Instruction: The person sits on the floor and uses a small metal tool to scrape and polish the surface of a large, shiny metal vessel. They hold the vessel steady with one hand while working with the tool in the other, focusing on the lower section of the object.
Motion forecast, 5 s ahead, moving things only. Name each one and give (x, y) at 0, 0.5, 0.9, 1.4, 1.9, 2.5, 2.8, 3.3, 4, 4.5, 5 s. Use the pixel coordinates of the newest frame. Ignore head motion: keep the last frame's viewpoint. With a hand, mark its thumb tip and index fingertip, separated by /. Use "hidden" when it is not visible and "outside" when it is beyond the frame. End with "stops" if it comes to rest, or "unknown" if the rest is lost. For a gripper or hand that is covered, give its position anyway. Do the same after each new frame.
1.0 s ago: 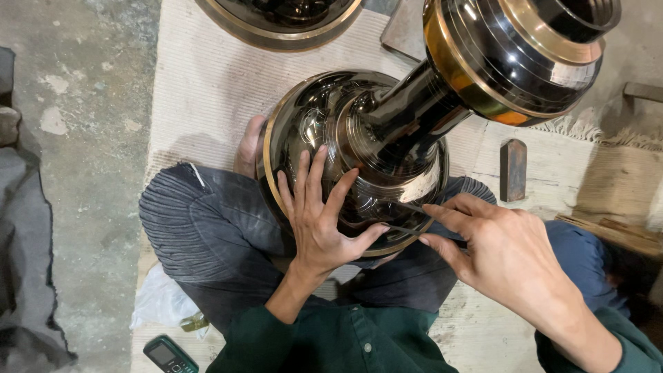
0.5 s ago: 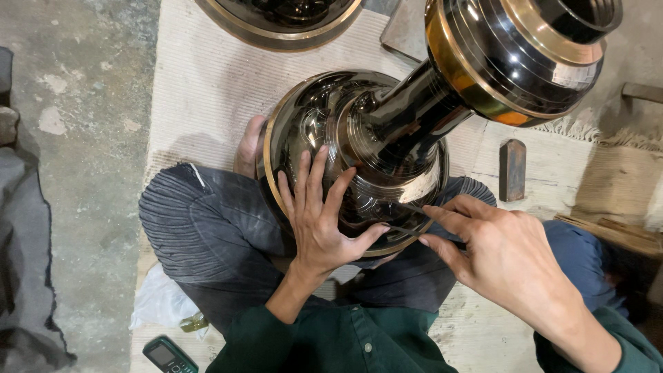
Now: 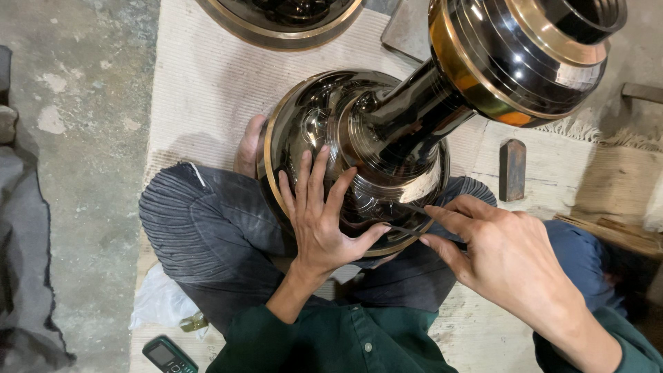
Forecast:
small metal divider tool: (413, 220) (413, 220) (413, 220) (412, 220) (412, 219) (411, 220) (409, 221) (408, 224) (405, 201) (402, 198) hidden
right hand: (424, 243)/(429, 209) (421, 243)/(426, 210) (422, 242)/(428, 209) (420, 242)/(427, 209) (420, 243)/(426, 210) (421, 242)/(426, 209) (420, 241)/(425, 210) (413, 242)/(417, 209) (444, 215)/(417, 199) (434, 203)/(417, 199) (418, 194)/(437, 193)

